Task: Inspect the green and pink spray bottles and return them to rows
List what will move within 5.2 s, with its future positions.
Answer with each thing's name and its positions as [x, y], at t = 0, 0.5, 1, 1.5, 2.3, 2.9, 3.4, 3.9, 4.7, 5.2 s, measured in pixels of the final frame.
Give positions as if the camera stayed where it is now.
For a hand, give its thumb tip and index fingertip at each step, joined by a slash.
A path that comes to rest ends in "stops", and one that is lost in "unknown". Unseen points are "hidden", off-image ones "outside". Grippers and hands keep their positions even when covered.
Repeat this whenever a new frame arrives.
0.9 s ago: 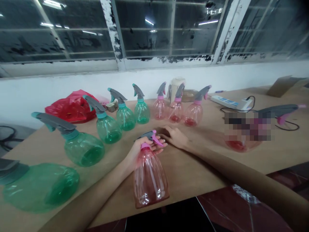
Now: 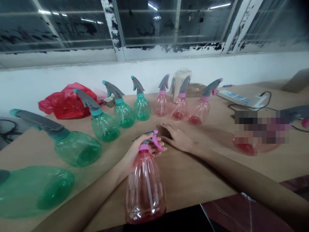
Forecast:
pink spray bottle: [145, 180] [146, 175] [147, 176] [146, 177] [146, 183] [147, 180] [146, 175] [144, 181] [141, 157] [187, 142]
left hand: [153, 133]/[159, 138] [149, 130]/[159, 136] [148, 131]/[158, 137] [148, 130]/[159, 137] [149, 131]/[157, 138] [148, 130]/[159, 138] [145, 128]/[157, 137] [148, 129]/[159, 140] [125, 120]/[136, 120] [171, 170]/[146, 116]
right hand: [161, 137]/[160, 125] [163, 138]/[160, 126] [163, 139]/[160, 127] [163, 139]/[161, 127] [162, 139]/[159, 127] [163, 139]/[159, 127] [162, 139]/[160, 128] [162, 140]/[161, 127] [144, 192]/[153, 142] [183, 161]/[190, 135]

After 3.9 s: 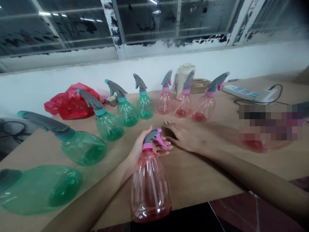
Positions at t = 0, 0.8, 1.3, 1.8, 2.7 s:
pink spray bottle: [150, 179] [147, 156] [193, 140] [208, 129] [232, 113]
left hand: [152, 127]/[163, 138] [130, 119]/[141, 118] [178, 169]/[151, 115] [171, 167]/[165, 138] [173, 166]/[174, 141]
right hand: [166, 137]/[164, 125] [151, 191]/[157, 141] [189, 159]/[195, 133] unknown

